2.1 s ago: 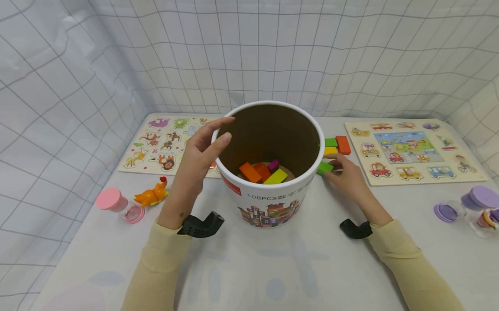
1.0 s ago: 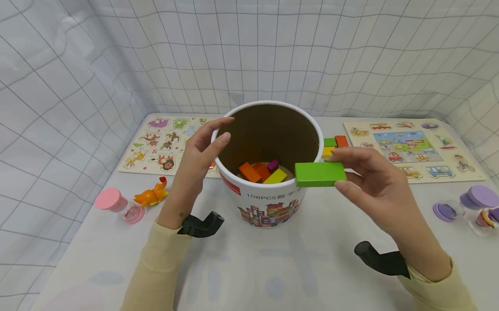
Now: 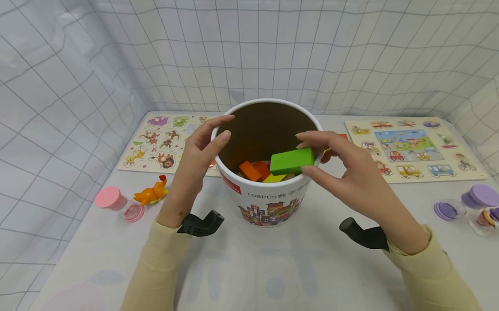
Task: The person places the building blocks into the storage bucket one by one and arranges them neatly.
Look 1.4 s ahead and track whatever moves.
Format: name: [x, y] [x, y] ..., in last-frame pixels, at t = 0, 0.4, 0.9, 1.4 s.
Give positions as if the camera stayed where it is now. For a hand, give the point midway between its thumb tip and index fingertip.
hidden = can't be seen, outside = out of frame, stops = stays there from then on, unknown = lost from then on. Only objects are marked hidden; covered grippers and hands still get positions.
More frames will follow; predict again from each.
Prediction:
green rectangular block: [292, 161] [287, 175] stops
left hand: [222, 127] [222, 127] [221, 127] [182, 109]
right hand: [294, 157] [296, 157] [348, 154] [374, 142]

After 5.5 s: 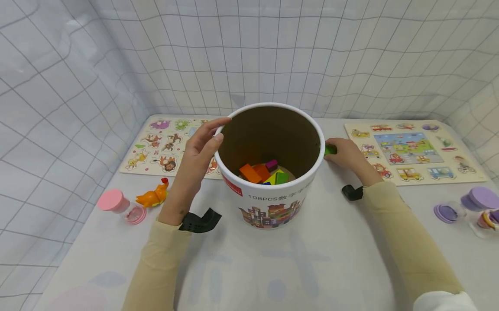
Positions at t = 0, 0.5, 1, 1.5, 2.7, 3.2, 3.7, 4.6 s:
green rectangular block: [330, 149] [328, 165] [341, 148] [326, 137] hidden hidden hidden hidden
orange-red rectangular block: [351, 164] [351, 164] [351, 164] [351, 164] [351, 164] [349, 167] [347, 152] [321, 138]
right hand: [316, 151] [317, 166] [333, 152] [322, 142] [347, 153] [337, 168] [335, 153] [304, 138]

